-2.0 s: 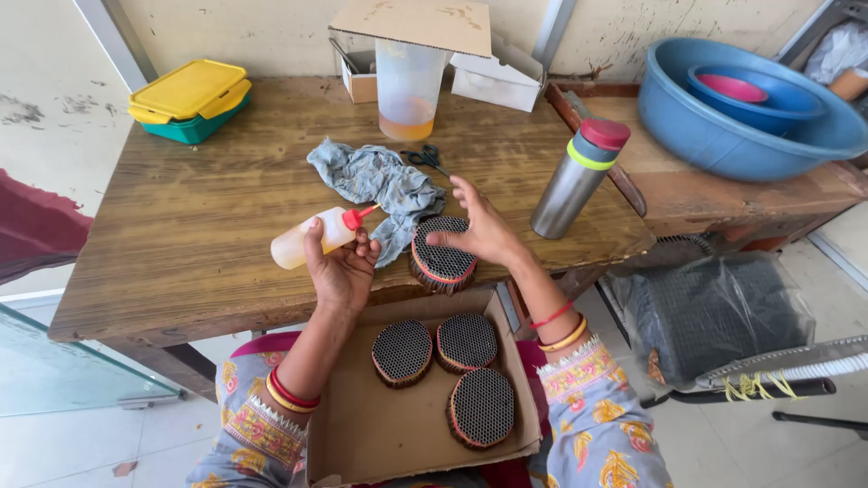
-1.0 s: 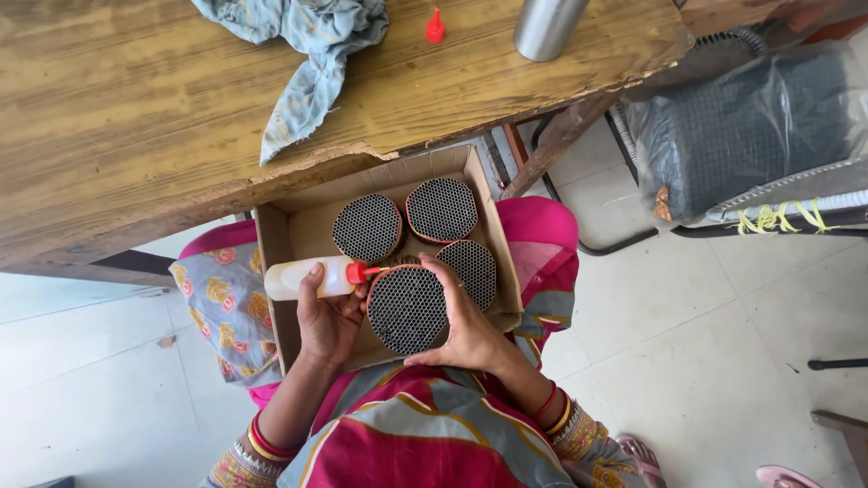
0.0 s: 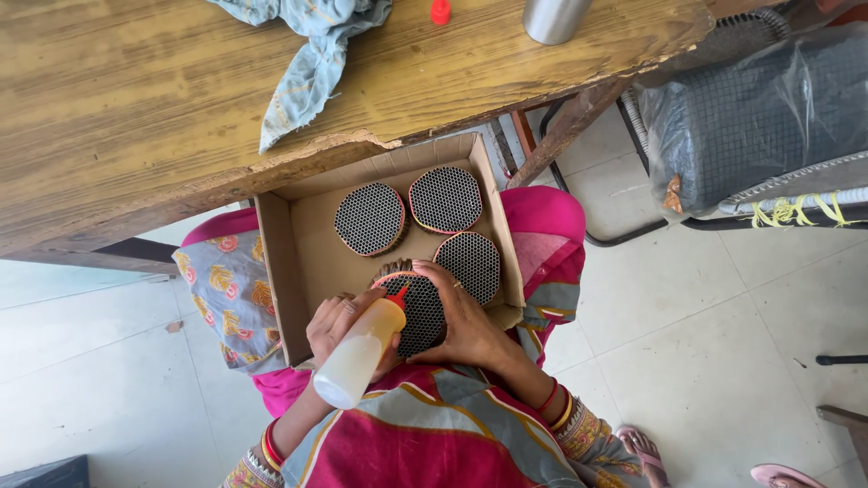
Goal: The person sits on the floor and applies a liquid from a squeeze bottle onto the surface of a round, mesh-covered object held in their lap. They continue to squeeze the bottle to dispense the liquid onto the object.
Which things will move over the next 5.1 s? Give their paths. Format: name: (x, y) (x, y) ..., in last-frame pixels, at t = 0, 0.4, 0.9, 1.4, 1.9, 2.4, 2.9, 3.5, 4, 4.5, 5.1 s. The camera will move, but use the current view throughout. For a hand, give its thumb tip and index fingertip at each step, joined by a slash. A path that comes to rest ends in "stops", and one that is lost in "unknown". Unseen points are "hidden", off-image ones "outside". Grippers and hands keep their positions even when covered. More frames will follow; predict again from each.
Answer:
translucent squeeze bottle with red nozzle: (359, 351) (378, 356) (384, 359) (385, 359) (382, 363) (380, 366) (375, 370) (372, 374) stops
left hand: (398, 331)/(379, 291) (409, 333)/(390, 291) (414, 335)/(396, 292) (415, 335)/(395, 294) (414, 339)/(394, 299) (411, 340)/(391, 300) (407, 342)/(387, 304) (400, 343)/(382, 309) (399, 346)/(379, 310) (394, 349)/(376, 314) (394, 352)/(376, 313)

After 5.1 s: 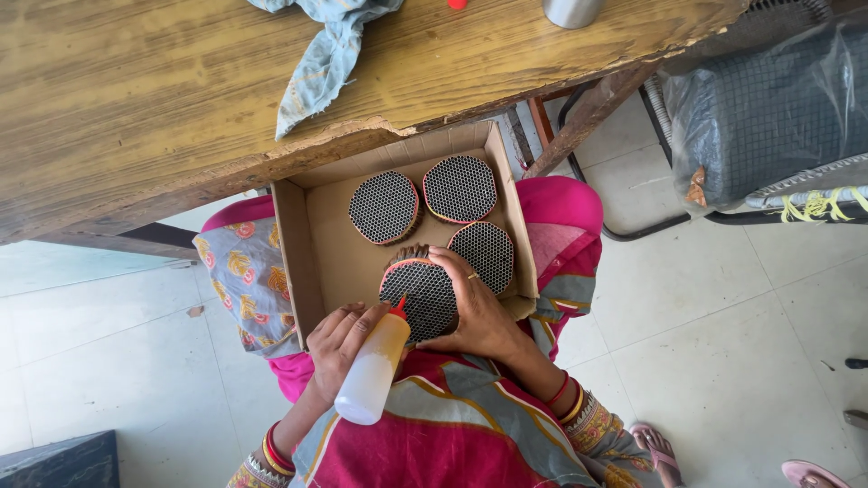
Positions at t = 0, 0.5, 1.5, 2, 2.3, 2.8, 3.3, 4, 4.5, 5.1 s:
translucent squeeze bottle with red nozzle: (373, 365) (368, 366) (363, 370) (357, 371) (359, 369) (357, 370) (352, 373) (351, 374) (347, 378) (378, 363)
left hand: (401, 340)/(383, 301) (393, 342)/(380, 303) (393, 348)/(376, 308) (390, 349)/(371, 311) (389, 347)/(372, 307) (388, 348)/(371, 309) (387, 350)/(368, 313) (385, 351)/(365, 315) (382, 355)/(363, 317) (411, 340)/(395, 299)

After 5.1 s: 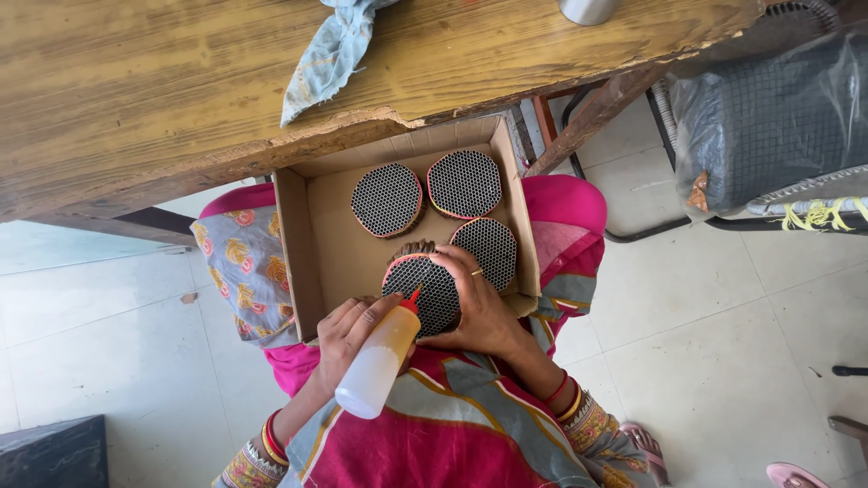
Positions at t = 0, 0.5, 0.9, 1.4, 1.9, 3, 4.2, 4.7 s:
translucent squeeze bottle with red nozzle: (378, 358) (386, 355) (382, 355) (379, 358) (376, 359) (371, 361) (364, 364) (360, 365)
left hand: (412, 335)/(397, 294) (412, 333)/(399, 289) (412, 334)/(396, 291) (407, 333)/(393, 295) (404, 335)/(389, 296) (401, 339)/(385, 299) (392, 344)/(380, 302) (392, 344)/(377, 306)

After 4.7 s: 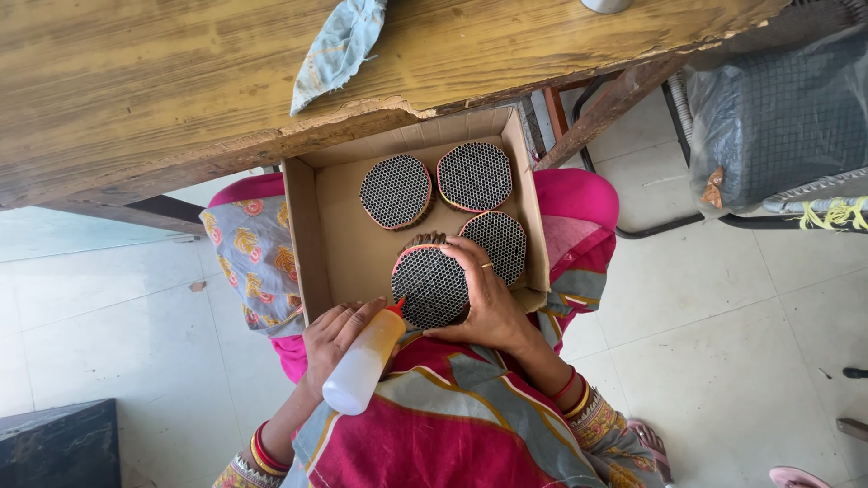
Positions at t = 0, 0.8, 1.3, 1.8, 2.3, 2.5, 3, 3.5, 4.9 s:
translucent squeeze bottle with red nozzle: (365, 359) (362, 361) (361, 361) (356, 363) (352, 364) (351, 364) (385, 341) (399, 327) (391, 336)
left hand: (397, 338)/(382, 299) (392, 339)/(379, 301) (393, 340)/(376, 302) (389, 341)/(372, 304) (386, 342)/(369, 308) (385, 342)/(370, 308) (422, 319)/(405, 283) (433, 309)/(416, 264) (423, 316)/(407, 273)

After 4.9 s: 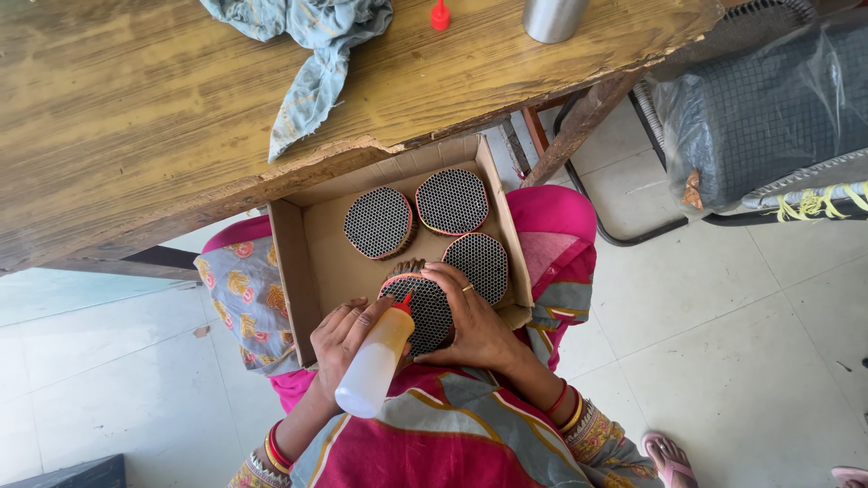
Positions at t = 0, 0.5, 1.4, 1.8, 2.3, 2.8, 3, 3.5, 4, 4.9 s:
translucent squeeze bottle with red nozzle: (376, 359) (373, 361) (367, 366) (364, 369) (365, 368) (362, 371) (363, 370) (359, 375) (355, 377) (352, 378)
left hand: (406, 338)/(386, 298) (405, 341)/(386, 301) (399, 340)/(380, 306) (397, 345)/(378, 309) (398, 346)/(378, 311) (396, 351)/(378, 314) (393, 349)/(378, 313) (392, 354)/(373, 316) (388, 356)/(370, 317) (384, 359)/(368, 317)

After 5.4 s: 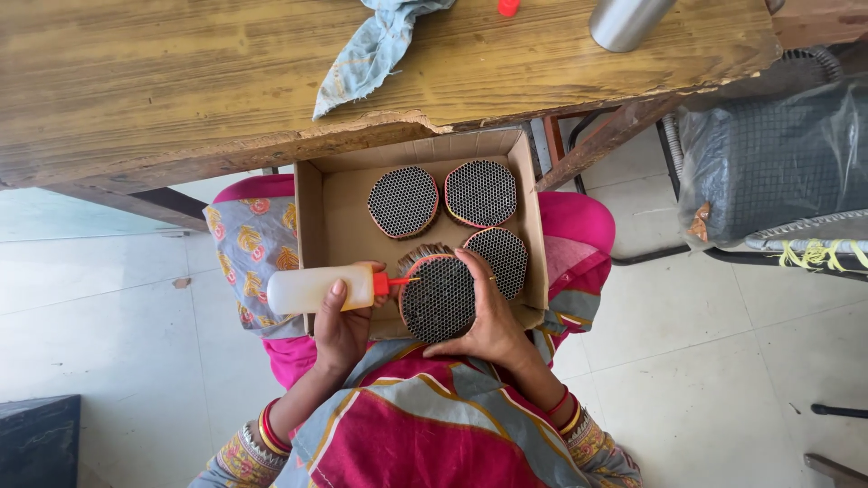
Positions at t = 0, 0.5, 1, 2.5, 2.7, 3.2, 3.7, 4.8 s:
translucent squeeze bottle with red nozzle: (327, 289) (329, 303) (373, 358) (369, 365) (367, 365) (386, 361) (397, 355) (413, 343)
left hand: (338, 283)/(372, 266) (346, 296)/(368, 278) (405, 341)/(394, 303) (401, 348)/(388, 305) (400, 348)/(385, 307) (419, 348)/(408, 301) (425, 339)/(416, 294) (439, 331)/(432, 285)

